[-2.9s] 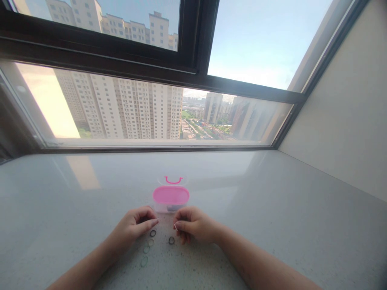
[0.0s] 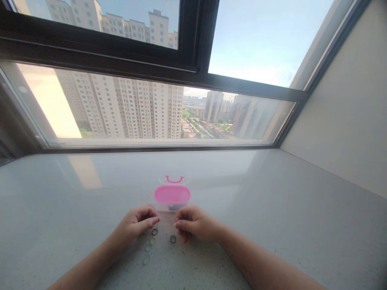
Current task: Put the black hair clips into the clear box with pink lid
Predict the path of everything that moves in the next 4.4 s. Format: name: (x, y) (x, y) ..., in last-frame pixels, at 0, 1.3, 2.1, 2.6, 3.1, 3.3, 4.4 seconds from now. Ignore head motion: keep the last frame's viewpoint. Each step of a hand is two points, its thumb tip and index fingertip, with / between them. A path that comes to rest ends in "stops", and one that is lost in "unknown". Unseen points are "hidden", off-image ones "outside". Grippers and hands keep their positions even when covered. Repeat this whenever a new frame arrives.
left hand: (159, 218)/(155, 225) (161, 217)/(156, 225) (159, 215)/(155, 222) (158, 218)/(156, 224) (157, 219)/(160, 212) (158, 218)/(163, 211) (159, 215)/(162, 217)
right hand: (175, 225)/(179, 227) (174, 228)/(178, 228) (175, 222)/(179, 223) (173, 231)/(178, 231) (175, 234)/(178, 229) (175, 236)/(176, 226) (175, 230)/(175, 227)

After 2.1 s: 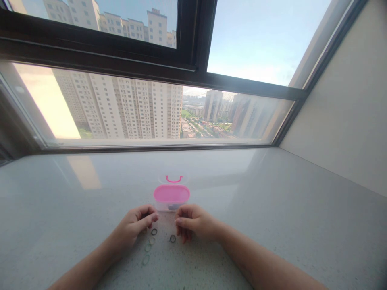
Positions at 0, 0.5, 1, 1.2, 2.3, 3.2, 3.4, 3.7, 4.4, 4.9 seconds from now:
left hand: (159, 215)/(155, 222) (158, 217)/(156, 224) (157, 219)/(160, 211) (158, 217)/(163, 211) (159, 215)/(162, 217) (160, 213)/(159, 222) stops
right hand: (175, 222)/(178, 223) (173, 231)/(178, 230) (174, 234)/(178, 228) (174, 235)/(176, 226) (175, 230)/(175, 227) (175, 223)/(176, 228) stops

